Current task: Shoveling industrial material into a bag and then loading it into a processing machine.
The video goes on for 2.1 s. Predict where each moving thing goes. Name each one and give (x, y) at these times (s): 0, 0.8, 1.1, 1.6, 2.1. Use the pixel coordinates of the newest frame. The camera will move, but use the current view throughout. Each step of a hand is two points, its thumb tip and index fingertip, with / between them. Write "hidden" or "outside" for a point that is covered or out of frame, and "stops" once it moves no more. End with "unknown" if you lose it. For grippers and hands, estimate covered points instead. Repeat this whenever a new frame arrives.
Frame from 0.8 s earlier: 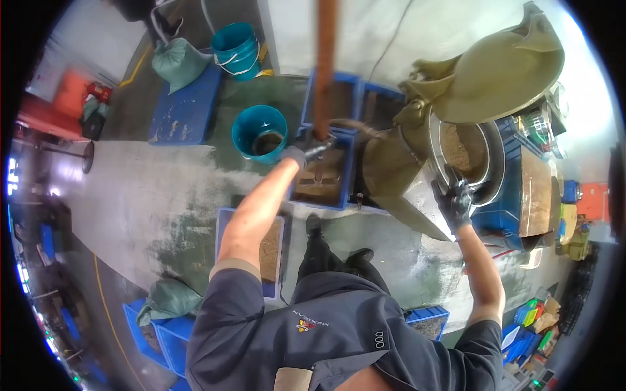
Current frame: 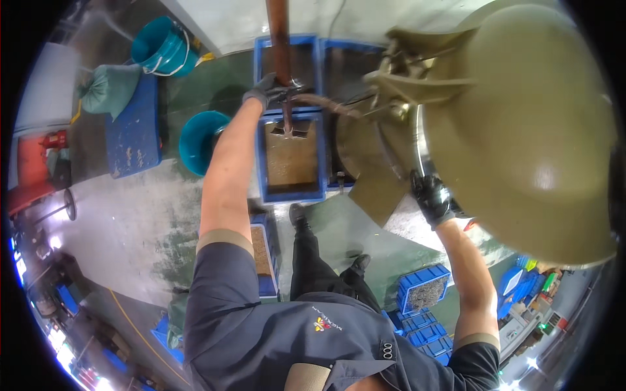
long wooden-handled shovel: (281, 54) (295, 14) (313, 11) hidden hidden
left hand: (293, 80)/(291, 85) (310, 46)/(304, 43) (325, 129)/(328, 132) (399, 213)/(395, 202) (406, 165)/(418, 161)
right hand: (417, 182)/(417, 167) (415, 155)/(413, 143) (407, 179)/(409, 166) (431, 176)/(432, 169) (479, 228)/(473, 233)

